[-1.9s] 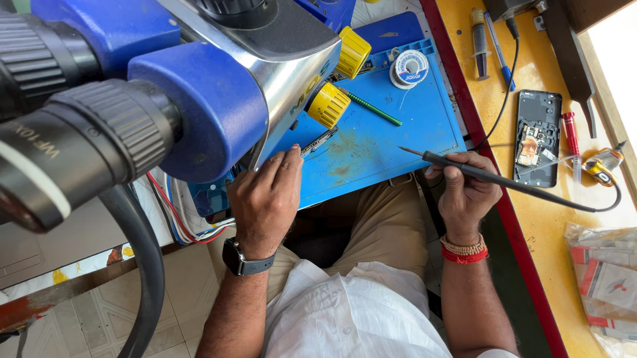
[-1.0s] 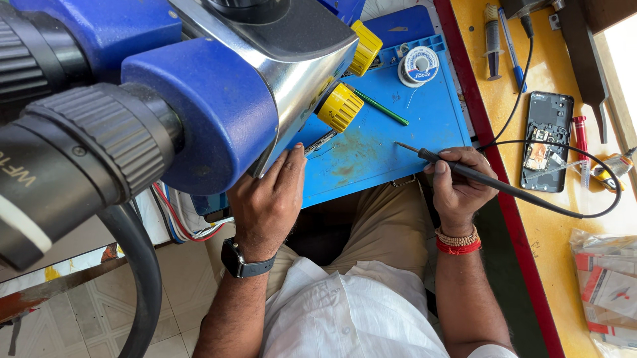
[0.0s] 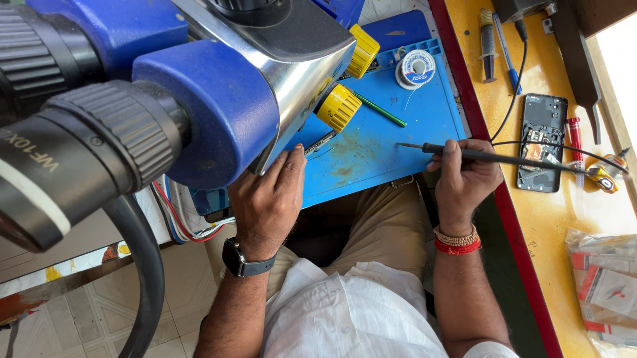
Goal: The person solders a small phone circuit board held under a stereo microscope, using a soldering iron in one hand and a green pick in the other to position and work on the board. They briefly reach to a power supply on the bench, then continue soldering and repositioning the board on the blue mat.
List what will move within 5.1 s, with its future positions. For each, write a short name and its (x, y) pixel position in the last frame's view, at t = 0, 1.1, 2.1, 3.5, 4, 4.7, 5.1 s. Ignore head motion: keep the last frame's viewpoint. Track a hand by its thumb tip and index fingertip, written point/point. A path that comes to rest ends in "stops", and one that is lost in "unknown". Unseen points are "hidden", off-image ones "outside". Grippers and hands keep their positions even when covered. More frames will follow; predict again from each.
black soldering iron: (466, 153) (444, 201) (424, 212) (465, 178) stops
right hand: (452, 140)/(454, 144) (423, 180)/(435, 183) (409, 204)/(406, 198) (438, 163)/(445, 160) stops

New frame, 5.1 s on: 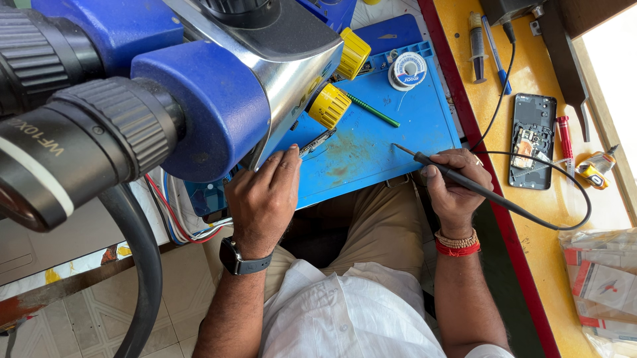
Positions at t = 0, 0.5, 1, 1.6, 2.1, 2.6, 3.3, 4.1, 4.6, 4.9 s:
black soldering iron: (454, 176) (459, 172) (398, 153) (390, 149) stops
left hand: (297, 158)/(294, 145) (292, 159)/(291, 146) (301, 160)/(296, 146) (293, 171)/(298, 160) (293, 171)/(297, 161) (294, 170)/(299, 159) stops
right hand: (427, 161)/(434, 159) (440, 169)/(441, 154) (382, 147)/(377, 142) (369, 145)/(367, 141) (367, 146)/(366, 141) stops

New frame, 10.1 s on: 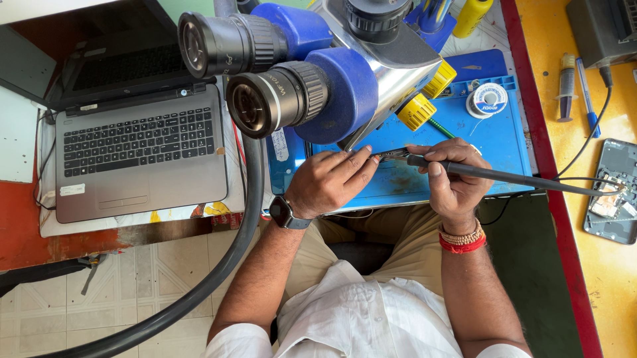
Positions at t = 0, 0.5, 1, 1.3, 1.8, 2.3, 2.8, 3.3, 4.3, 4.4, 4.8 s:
right hand: (432, 159)/(432, 156) (432, 160)/(430, 157) (431, 160)/(431, 157) (432, 160)/(431, 157) (435, 162)/(433, 157) (446, 152)/(446, 164) (439, 152)/(440, 164) stops

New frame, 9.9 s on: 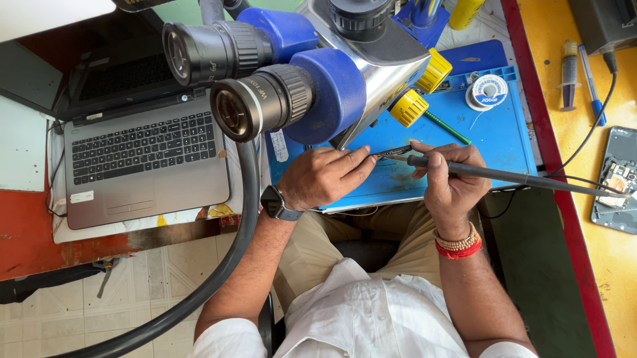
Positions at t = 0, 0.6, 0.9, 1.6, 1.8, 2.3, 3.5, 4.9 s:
black soldering iron: (453, 168) (456, 179) (456, 180) (454, 180) (454, 181) (453, 180) (465, 182) (508, 190)
small phone circuit board: (392, 152) (391, 157) (391, 157) (392, 157) (392, 157) (392, 157) (392, 157) (375, 141)
right hand: (437, 151)/(439, 161) (441, 164)/(443, 171) (440, 165)/(442, 172) (438, 165)/(440, 173) (439, 165)/(440, 173) (437, 164)/(439, 172) (450, 165)/(450, 170) (499, 173)/(500, 180)

